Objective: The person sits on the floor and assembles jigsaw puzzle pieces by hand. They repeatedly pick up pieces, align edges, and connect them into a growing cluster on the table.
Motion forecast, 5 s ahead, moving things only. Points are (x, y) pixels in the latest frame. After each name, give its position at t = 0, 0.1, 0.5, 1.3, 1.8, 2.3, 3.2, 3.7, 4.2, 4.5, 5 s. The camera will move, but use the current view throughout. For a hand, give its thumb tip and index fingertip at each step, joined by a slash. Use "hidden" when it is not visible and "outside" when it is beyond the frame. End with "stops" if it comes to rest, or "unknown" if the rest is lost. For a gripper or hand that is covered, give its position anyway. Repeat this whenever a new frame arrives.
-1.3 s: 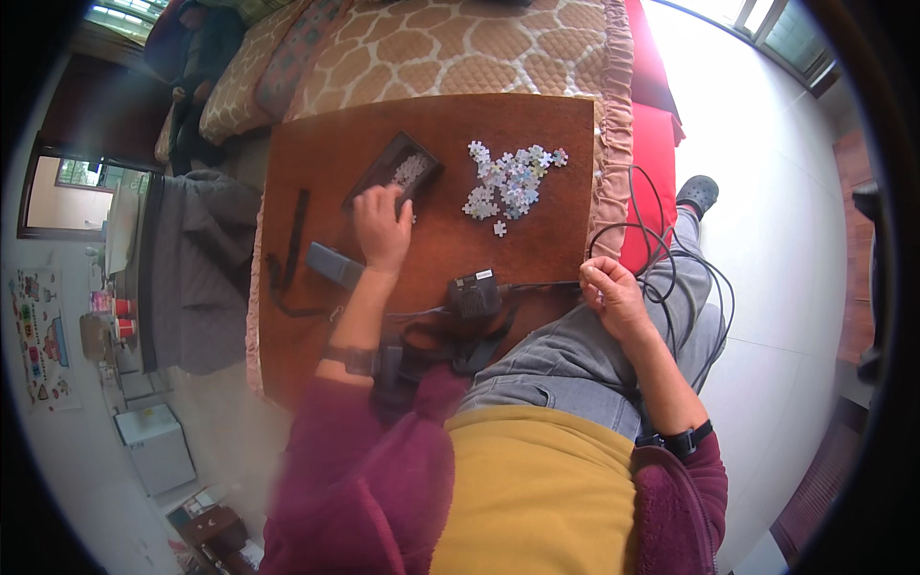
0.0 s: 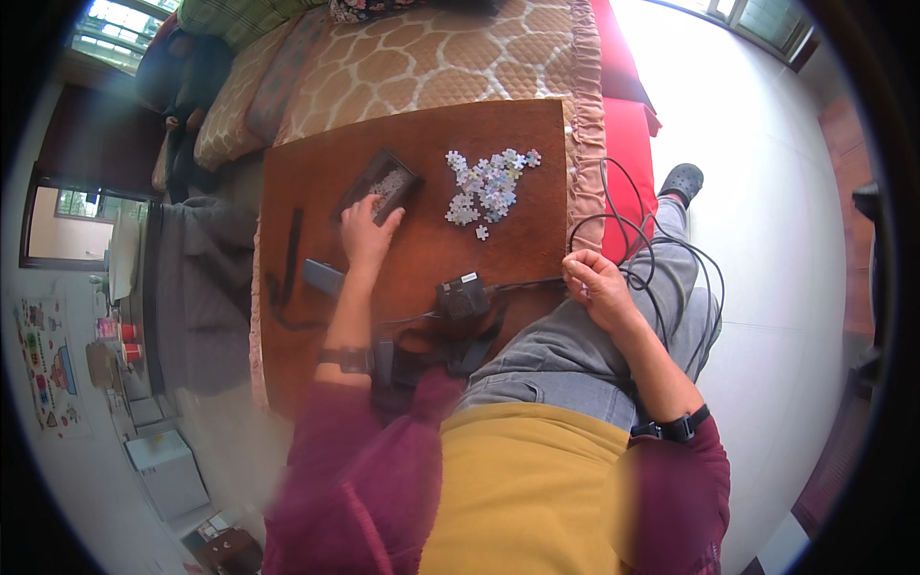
black rectangular box: (379, 191) (381, 194) (410, 245) (421, 252) stops
handful of puzzle pieces: (584, 289) (582, 289) (585, 281) (566, 288) stops
single puzzle piece: hidden hidden hidden hidden (540, 267) (532, 257) (409, 220) hidden hidden hidden hidden
single puzzle piece: hidden hidden hidden hidden hidden hidden hidden hidden hidden (549, 270) (532, 259)
left hand: (394, 211)/(377, 199) (399, 220)/(387, 207) (427, 259)/(420, 245) (563, 289)/(560, 269) (544, 271)/(545, 259) (523, 251)/(525, 252) (401, 219)/(399, 218) (531, 267)/(534, 250) (549, 290)/(552, 265) (544, 279)/(547, 258) (526, 266)/(535, 249)
right hand: (570, 262)/(567, 265) (570, 262)/(567, 265) (587, 247)/(564, 252) (591, 246)/(546, 250) stops

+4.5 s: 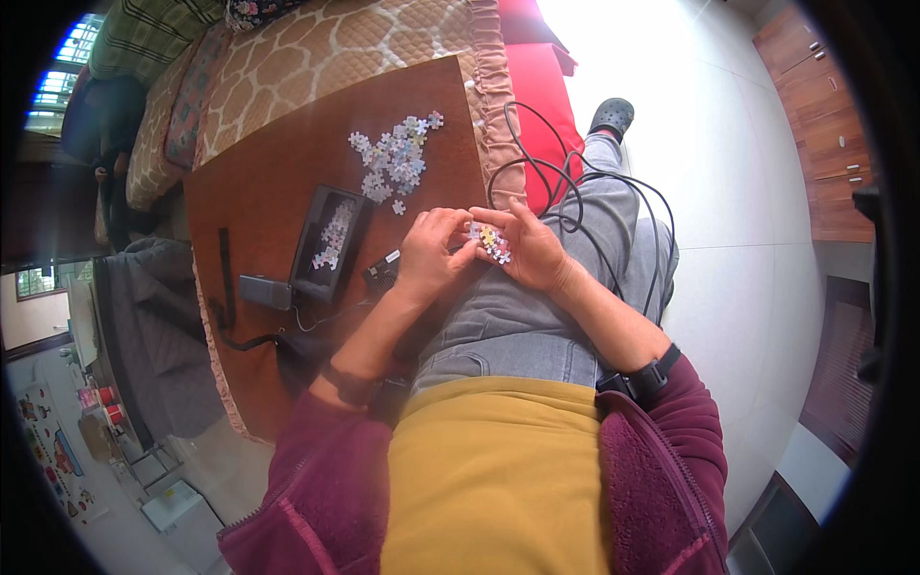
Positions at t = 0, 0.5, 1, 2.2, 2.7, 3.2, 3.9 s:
single puzzle piece: (473, 231) (454, 224) (330, 218) hidden hidden hidden hidden
left hand: (471, 242)/(468, 219) (449, 232)/(455, 212) (333, 224)/(325, 202) (492, 253)/(483, 232) (463, 236)/(463, 224) (475, 249)/(465, 214) (473, 248)/(468, 224)

